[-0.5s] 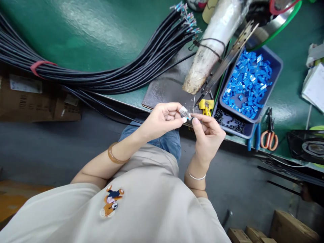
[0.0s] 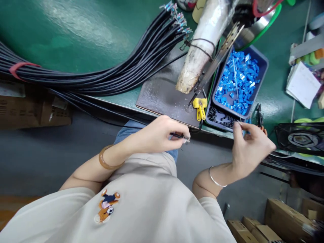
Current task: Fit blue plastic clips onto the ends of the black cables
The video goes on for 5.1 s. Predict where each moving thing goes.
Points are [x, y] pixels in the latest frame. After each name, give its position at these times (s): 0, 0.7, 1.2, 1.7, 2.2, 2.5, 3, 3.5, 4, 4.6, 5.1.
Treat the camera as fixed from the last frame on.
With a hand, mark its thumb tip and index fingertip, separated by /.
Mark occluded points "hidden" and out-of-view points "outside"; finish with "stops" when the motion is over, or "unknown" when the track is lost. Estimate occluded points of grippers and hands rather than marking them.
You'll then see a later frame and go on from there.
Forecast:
black cable: [122, 120] [120, 123] [123, 123] [125, 123] [126, 122] [114, 120] [108, 123] [99, 115] [121, 123] [114, 123] [120, 124]
blue plastic clip: hidden hidden hidden hidden hidden hidden hidden hidden hidden [233, 95] [199, 115]
thin silver solder wire: [236, 84] [229, 80] [228, 83] [223, 105] [191, 109] [192, 110] [193, 110] [216, 116] [241, 122] [216, 116] [193, 112]
left hand: [182, 139]/[186, 142] [178, 119]/[174, 119] [180, 122]/[178, 122] [184, 120]/[181, 122] [186, 122]/[182, 122] [188, 131]/[182, 125] [183, 137]/[177, 122] [183, 141]/[180, 141] [186, 131]/[185, 132] [183, 120]/[177, 122] [184, 116]/[179, 117]
right hand: [235, 123]/[234, 122] [223, 117]/[223, 118] [228, 119]/[227, 119] [237, 117]/[237, 118] [189, 120]/[189, 115] [187, 127]/[187, 121] [182, 135]/[184, 130] unknown

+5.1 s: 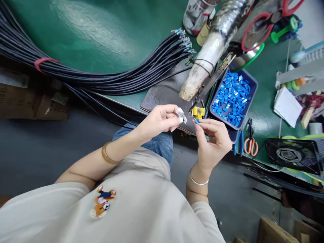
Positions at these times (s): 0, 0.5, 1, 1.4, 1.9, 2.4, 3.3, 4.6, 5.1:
black cable: [126, 121] [130, 121] [133, 121] [135, 121] [133, 122] [132, 122] stops
blue plastic clip: [197, 121] [187, 120] [186, 119] [186, 119] [186, 121] [189, 123] [196, 121] [187, 119] [195, 122]
left hand: [184, 120]/[180, 121] [183, 123]/[180, 121] [183, 126]/[179, 124] [182, 131]/[182, 129] [185, 127]/[178, 127] [184, 128]/[179, 125] [184, 123]/[180, 123] [183, 124]/[179, 125] [181, 122]/[177, 122]
right hand: [198, 125]/[200, 127] [190, 125]/[189, 126] [185, 126]/[187, 125] [185, 128]/[186, 128] [182, 128]/[184, 128] [190, 129]/[189, 128] [198, 127]/[195, 127] [183, 127]/[184, 126] [195, 128]/[194, 127]

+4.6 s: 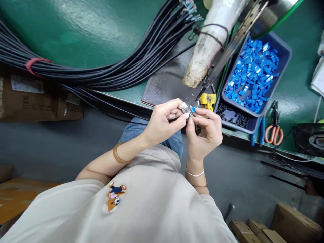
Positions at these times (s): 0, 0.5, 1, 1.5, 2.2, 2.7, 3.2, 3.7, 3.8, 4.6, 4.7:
blue plastic clip: [193, 110] [203, 112] [202, 114] [193, 113] [197, 104] [198, 102] [198, 102] [197, 104] [193, 104] [191, 107] [191, 108]
thin silver solder wire: [197, 107] [205, 104] [207, 103] [199, 108] [199, 111] [199, 108] [198, 109] [194, 107] [193, 112] [190, 116] [191, 117]
left hand: [189, 116]/[184, 117] [187, 114]/[182, 114] [188, 112]/[182, 116] [189, 115]/[185, 115] [191, 107]/[189, 112] [191, 105]/[189, 110] [190, 104]/[186, 110] [191, 113]/[183, 116] [191, 115]/[183, 117] [188, 118]/[181, 121] [188, 119]/[182, 121]
right hand: [190, 119]/[190, 119] [204, 119]/[203, 119] [204, 118]/[204, 120] [196, 121]/[197, 119] [198, 117]/[200, 120] [199, 115]/[201, 118] [198, 114]/[200, 118] [198, 114]/[198, 113] [194, 114]/[194, 114] [191, 119]/[190, 118] [191, 119]/[190, 118]

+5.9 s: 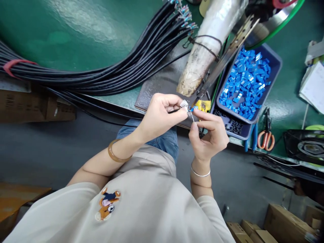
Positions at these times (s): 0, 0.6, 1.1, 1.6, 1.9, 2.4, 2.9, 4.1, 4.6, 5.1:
blue plastic clip: [193, 109] [192, 110] [191, 110] [193, 110] [190, 111] [187, 116] [188, 116] [193, 111] [192, 112] [188, 119]
left hand: [184, 112]/[183, 117] [183, 112]/[183, 116] [183, 113]/[183, 116] [185, 113]/[184, 117] [184, 115]/[183, 116] [186, 118]/[180, 117] [185, 119]/[181, 119] [186, 113]/[182, 115] [185, 114]/[182, 116] [187, 120]/[181, 121]

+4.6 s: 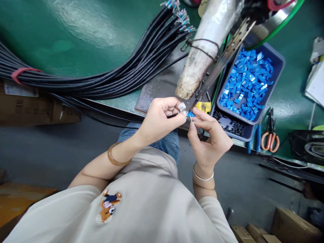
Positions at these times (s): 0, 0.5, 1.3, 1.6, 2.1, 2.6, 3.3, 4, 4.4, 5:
black cable: [128, 121] [124, 122] [126, 120] [126, 120] [127, 120] [126, 120] [126, 119] [125, 121] [124, 135] [118, 131]
blue plastic clip: [191, 115] [187, 121] [190, 117] [191, 116] [190, 116] [191, 114] [192, 114] [191, 118] [193, 147] [188, 131]
thin silver solder wire: [191, 119] [188, 119] [191, 117] [190, 117] [190, 119] [189, 117] [189, 116] [193, 119] [210, 128] [196, 122]
left hand: [185, 117]/[181, 119] [186, 123]/[180, 123] [187, 119]/[184, 118] [186, 118]/[182, 118] [186, 117]/[183, 117] [186, 117]/[185, 117] [187, 116]/[184, 118] [186, 121]/[183, 123] [181, 143]/[183, 145] [179, 138]/[176, 138]
right hand: [191, 125]/[191, 125] [192, 125]/[190, 126] [192, 123]/[192, 124] [192, 122]/[192, 123] [191, 124]/[191, 126] [191, 122]/[191, 122] [191, 123]/[191, 123] [194, 126]/[194, 127] [238, 140]/[238, 144] [190, 130]/[193, 133]

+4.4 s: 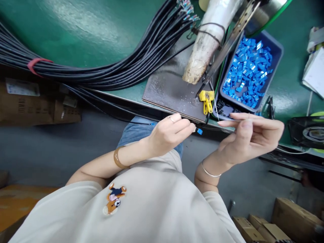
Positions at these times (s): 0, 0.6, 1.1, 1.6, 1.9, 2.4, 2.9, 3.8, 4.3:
black cable: [135, 122] [129, 118] [136, 115] [133, 112] [133, 112] [135, 109] [135, 107] [134, 107] [134, 109]
blue plastic clip: [199, 131] [195, 115] [201, 106] [196, 110] [196, 108] [197, 99] [199, 98] [196, 99] [197, 101]
thin silver solder wire: [216, 109] [202, 106] [207, 103] [202, 105] [200, 105] [197, 104] stops
left hand: [189, 128]/[190, 131] [187, 122]/[184, 123] [190, 114]/[189, 118] [191, 119]/[188, 121] [189, 111]/[184, 116] [191, 102]/[186, 109] [191, 100]/[186, 106] [191, 101]/[183, 107] [191, 105]/[187, 112]
right hand: [244, 117]/[244, 120] [197, 114]/[200, 117] [196, 114]/[199, 112] [195, 116]/[195, 118] [219, 114]/[230, 106] [198, 112]/[200, 112] stops

